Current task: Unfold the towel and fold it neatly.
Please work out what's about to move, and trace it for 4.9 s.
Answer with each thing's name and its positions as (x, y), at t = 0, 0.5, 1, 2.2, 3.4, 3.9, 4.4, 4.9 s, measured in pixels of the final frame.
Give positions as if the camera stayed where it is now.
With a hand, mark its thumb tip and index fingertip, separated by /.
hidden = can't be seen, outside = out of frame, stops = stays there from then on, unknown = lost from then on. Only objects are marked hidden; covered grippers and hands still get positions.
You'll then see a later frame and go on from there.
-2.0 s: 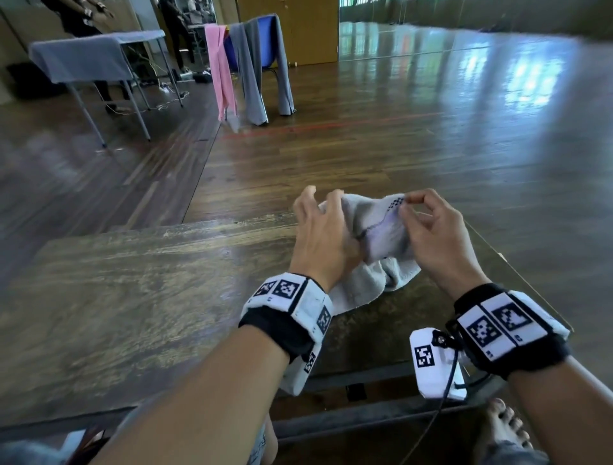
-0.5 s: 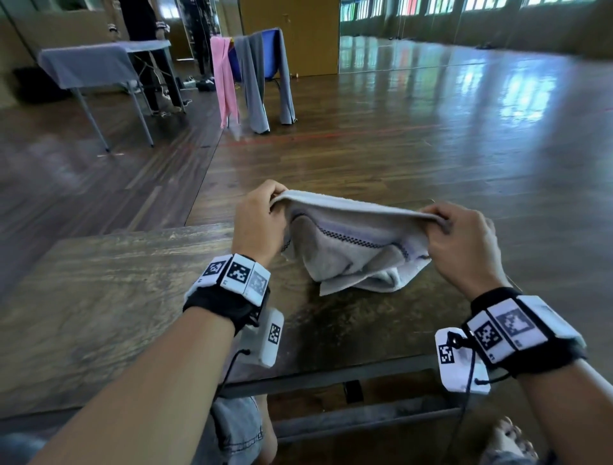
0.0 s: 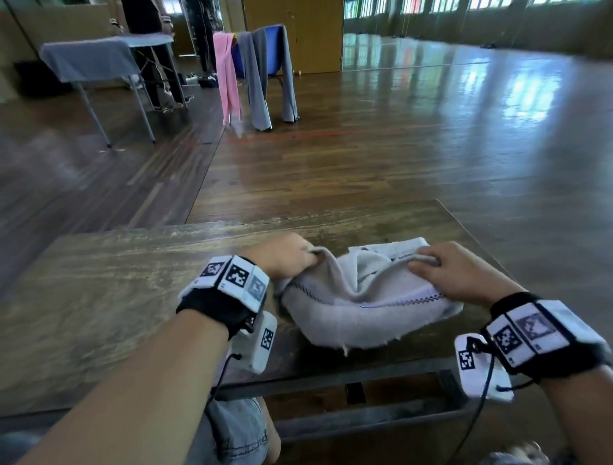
light grey towel with checkered stripe: (366, 297) (363, 321) (330, 173) (342, 232) (357, 283) (356, 301) (365, 308) (360, 300)
left hand: (317, 255)/(309, 270) (361, 285)/(348, 291) (264, 173)/(273, 166) (265, 249)/(256, 258) (293, 275)/(276, 285) (286, 253)/(277, 268) (282, 247)/(276, 262) (310, 239)/(306, 233)
right hand: (407, 262)/(419, 278) (363, 279)/(372, 288) (389, 151)/(389, 143) (424, 233)/(419, 236) (412, 279)/(417, 288) (412, 261)/(423, 273) (427, 247)/(443, 259) (407, 265)/(410, 260)

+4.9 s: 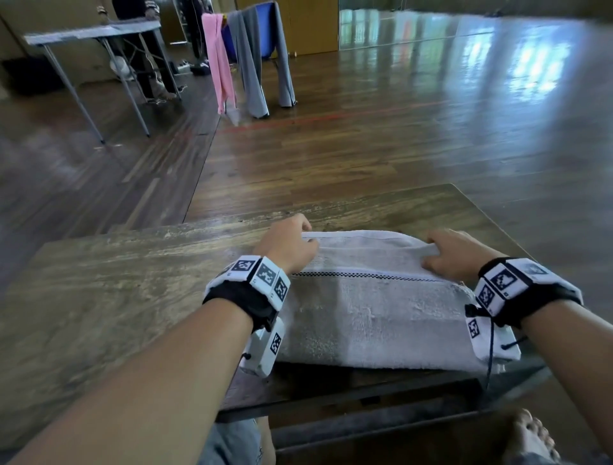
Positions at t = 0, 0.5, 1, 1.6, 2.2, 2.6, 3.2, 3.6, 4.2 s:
light grey towel with checkered stripe: (374, 302) (385, 313) (392, 314) (394, 308) (389, 312) (385, 317) (391, 305) (391, 290) (391, 291)
left hand: (315, 237)/(310, 229) (415, 253)/(398, 234) (428, 239)/(408, 235) (415, 223)/(404, 224) (410, 229)/(403, 229) (409, 235)/(402, 236) (385, 249)/(361, 256) (328, 235)/(318, 240) (303, 221)/(309, 220)
right hand: (424, 260)/(427, 254) (404, 248)/(397, 240) (418, 222)/(414, 238) (420, 225)/(417, 229) (416, 230)/(409, 233) (407, 236)/(414, 247) (441, 213)/(440, 221) (495, 195)/(492, 200) (496, 210)/(494, 223)

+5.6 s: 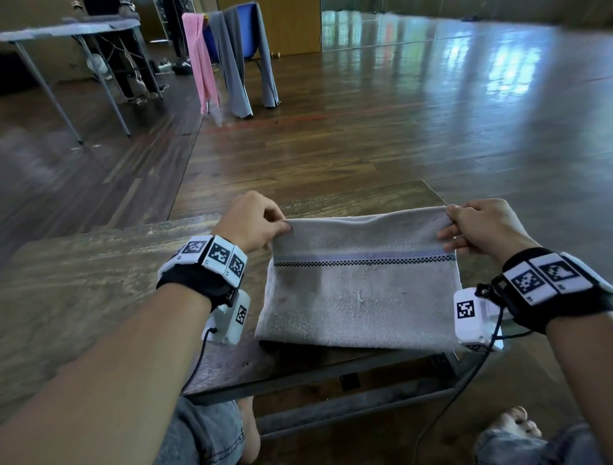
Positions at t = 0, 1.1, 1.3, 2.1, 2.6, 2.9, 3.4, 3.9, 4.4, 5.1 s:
light grey towel with checkered stripe: (362, 283) (359, 300) (358, 289) (345, 246) (336, 250) (336, 250) (334, 252) (337, 268) (335, 272) (338, 282)
left hand: (290, 226)/(285, 229) (271, 302)/(267, 300) (279, 268)/(269, 268) (273, 220)/(268, 220) (256, 278)/(249, 276) (264, 265)/(240, 272) (252, 266)/(237, 270) (258, 295)/(251, 296) (309, 279)/(312, 273) (320, 302)/(320, 258)
right hand: (447, 205)/(443, 217) (439, 268)/(439, 281) (427, 239)/(436, 252) (416, 202)/(419, 204) (426, 278)/(429, 273) (411, 254)/(431, 268) (418, 269)/(436, 271) (378, 277)/(395, 285) (344, 285)/(340, 274) (329, 302)/(338, 256)

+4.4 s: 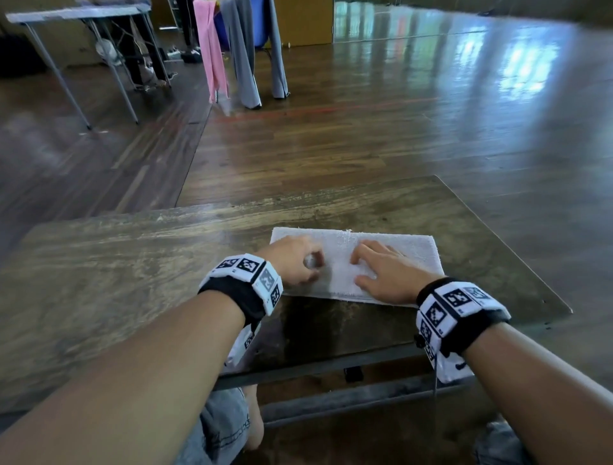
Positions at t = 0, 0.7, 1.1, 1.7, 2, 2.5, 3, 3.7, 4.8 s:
light grey towel with checkered stripe: (347, 266) (349, 275) (354, 276) (341, 278) (346, 274) (378, 253) (346, 282) (351, 273) (343, 274)
left hand: (320, 271)/(323, 265) (331, 295)/(332, 251) (316, 305)/(309, 249) (302, 259)/(279, 263) (308, 272)/(295, 274) (339, 257)/(348, 240) (329, 263)/(308, 268) (332, 240)/(321, 241) (354, 274)/(335, 245)
right hand: (355, 278)/(351, 267) (341, 294)/(349, 249) (381, 300)/(402, 247) (362, 279)/(364, 264) (394, 268)/(371, 256) (356, 318)/(352, 286) (374, 283)/(379, 287) (389, 255)/(393, 263) (347, 269)/(351, 243)

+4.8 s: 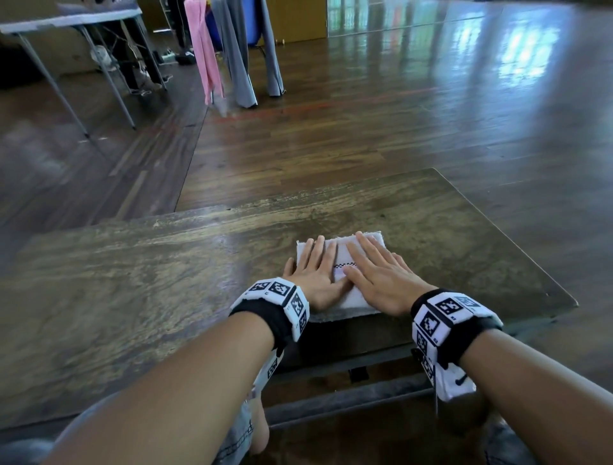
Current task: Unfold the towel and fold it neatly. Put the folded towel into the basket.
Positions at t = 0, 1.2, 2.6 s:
light grey towel with checkered stripe: (342, 273) (109, 187) outside
left hand: (352, 272)/(333, 243) (21, 164)/(20, 133) outside
right hand: (346, 267)/(348, 241) (149, 155)/(155, 158) outside

